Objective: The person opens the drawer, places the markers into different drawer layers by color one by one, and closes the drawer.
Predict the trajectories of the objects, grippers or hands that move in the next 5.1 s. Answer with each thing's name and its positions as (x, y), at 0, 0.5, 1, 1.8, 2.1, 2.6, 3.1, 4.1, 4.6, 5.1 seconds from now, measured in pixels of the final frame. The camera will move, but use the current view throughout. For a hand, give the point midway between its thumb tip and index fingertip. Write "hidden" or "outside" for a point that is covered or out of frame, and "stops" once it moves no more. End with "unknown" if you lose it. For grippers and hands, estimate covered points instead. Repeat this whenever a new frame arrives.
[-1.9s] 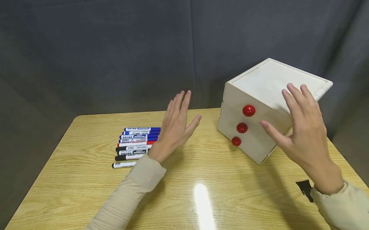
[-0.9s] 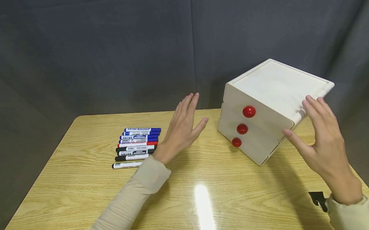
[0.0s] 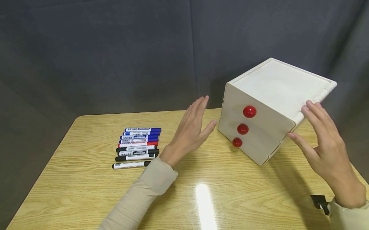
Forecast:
white top drawer with red knob: (257, 113) (257, 113) (257, 113) (257, 113) (257, 113) (257, 113) (257, 113) (253, 116) (251, 117) (247, 119)
left hand: (211, 109) (217, 110) (224, 110) (236, 110) (239, 110) (246, 112) (249, 112) (243, 117) (239, 121) (234, 124)

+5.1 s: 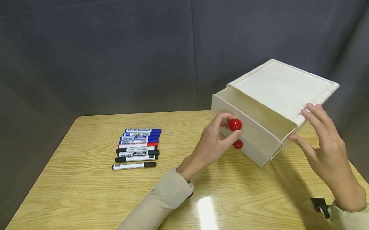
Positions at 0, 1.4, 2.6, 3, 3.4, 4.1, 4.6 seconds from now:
white top drawer with red knob: (248, 120) (245, 126) stops
left hand: (235, 125) (225, 132) (224, 134) (223, 133) (215, 131) (197, 130) (185, 132)

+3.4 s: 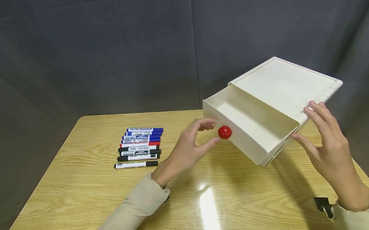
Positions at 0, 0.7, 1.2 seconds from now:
left hand: (216, 130) (198, 129) (186, 131)

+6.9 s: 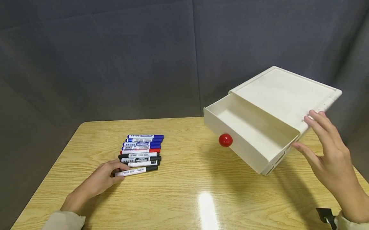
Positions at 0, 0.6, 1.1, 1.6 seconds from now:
white marker with black cap: (136, 171) (137, 172) (143, 167) (150, 158)
left hand: (132, 170) (134, 169) (137, 164) (144, 157)

